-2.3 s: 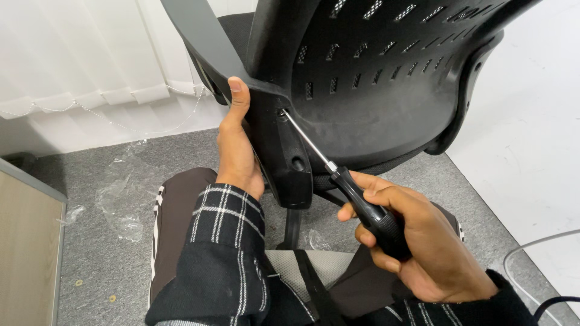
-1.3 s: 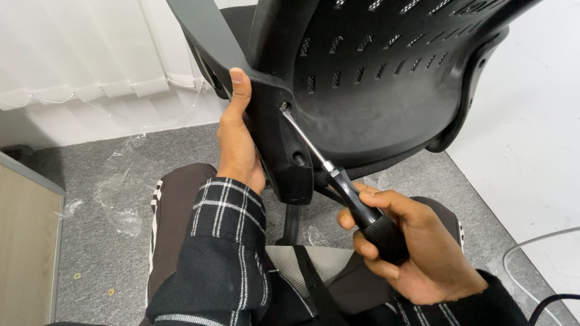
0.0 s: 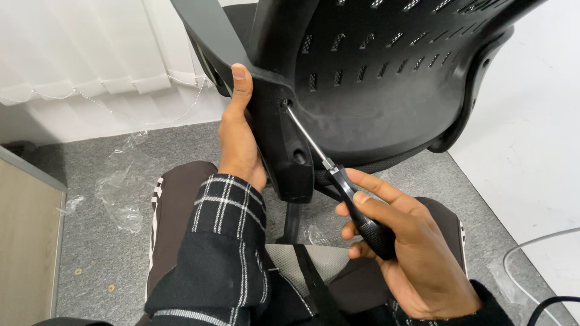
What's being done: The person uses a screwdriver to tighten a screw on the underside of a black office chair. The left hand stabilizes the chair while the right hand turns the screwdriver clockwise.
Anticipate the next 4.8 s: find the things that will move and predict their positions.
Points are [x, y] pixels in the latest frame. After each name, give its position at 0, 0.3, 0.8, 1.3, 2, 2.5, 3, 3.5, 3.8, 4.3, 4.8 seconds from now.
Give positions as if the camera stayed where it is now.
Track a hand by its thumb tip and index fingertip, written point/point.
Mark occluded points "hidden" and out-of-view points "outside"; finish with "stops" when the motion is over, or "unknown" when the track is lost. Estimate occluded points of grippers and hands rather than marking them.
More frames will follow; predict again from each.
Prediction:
left hand: [237, 65]/[270, 88] [239, 63]/[255, 78] [245, 63]/[258, 84] [242, 66]/[267, 85] [233, 69]/[266, 91] [233, 78]/[271, 96] [232, 76]/[272, 88] [232, 77]/[271, 90] [231, 77]/[271, 91] [232, 75]/[271, 88] [232, 77]/[273, 92]
right hand: [361, 195]/[348, 179] [346, 204]/[350, 181] [363, 199]/[350, 179] [376, 188]/[345, 180] [380, 177]/[337, 184] [357, 199]/[343, 178] [376, 187]/[352, 180] [367, 199]/[350, 181] [351, 211]/[350, 174] [364, 200]/[345, 185] [349, 204]/[344, 178]

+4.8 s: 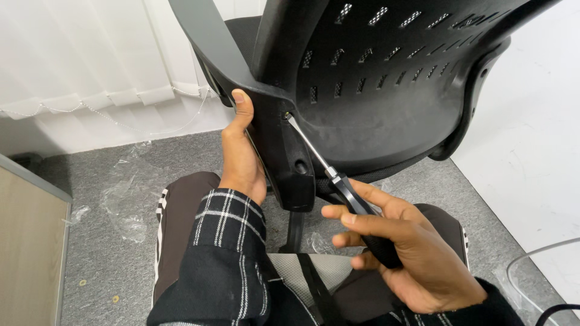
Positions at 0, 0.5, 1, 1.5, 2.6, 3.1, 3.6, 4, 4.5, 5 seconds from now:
black-handled screwdriver: [344, 190] [348, 187] [348, 186] [342, 190] [343, 191] [343, 190] [342, 190] [339, 195] [350, 190] [336, 144]
right hand: [351, 212]/[346, 186] [370, 204]/[358, 175] [382, 194]/[355, 192] [347, 215]/[347, 190] [373, 197]/[333, 201] [342, 215]/[345, 187] [350, 210]/[347, 192] [363, 196]/[333, 200] [353, 215]/[340, 206] [309, 152]/[299, 134]

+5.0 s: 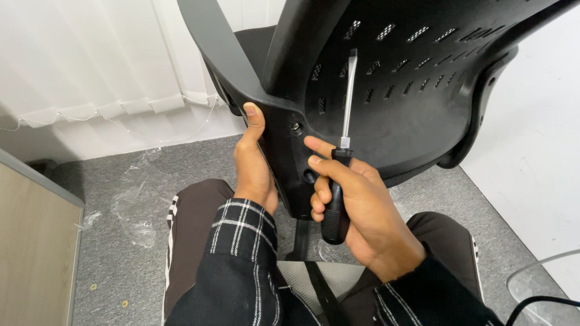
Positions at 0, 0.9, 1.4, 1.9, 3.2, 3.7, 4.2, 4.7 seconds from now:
black-handled screwdriver: [343, 152] [350, 126] [346, 125] [350, 126] [347, 233] [347, 233] [341, 233] [342, 234]
left hand: [248, 105]/[282, 115] [253, 109]/[281, 118] [255, 111]/[281, 117] [266, 118]/[286, 125] [283, 136]/[292, 144] [278, 135]/[287, 145] [277, 133]/[287, 143] [275, 132]/[280, 137]
right hand: [317, 161]/[307, 142] [324, 151]/[321, 115] [322, 156]/[318, 107] [329, 146]/[325, 130] [359, 229]/[329, 234] [362, 230]/[326, 230] [349, 235]/[327, 229] [353, 230]/[326, 245]

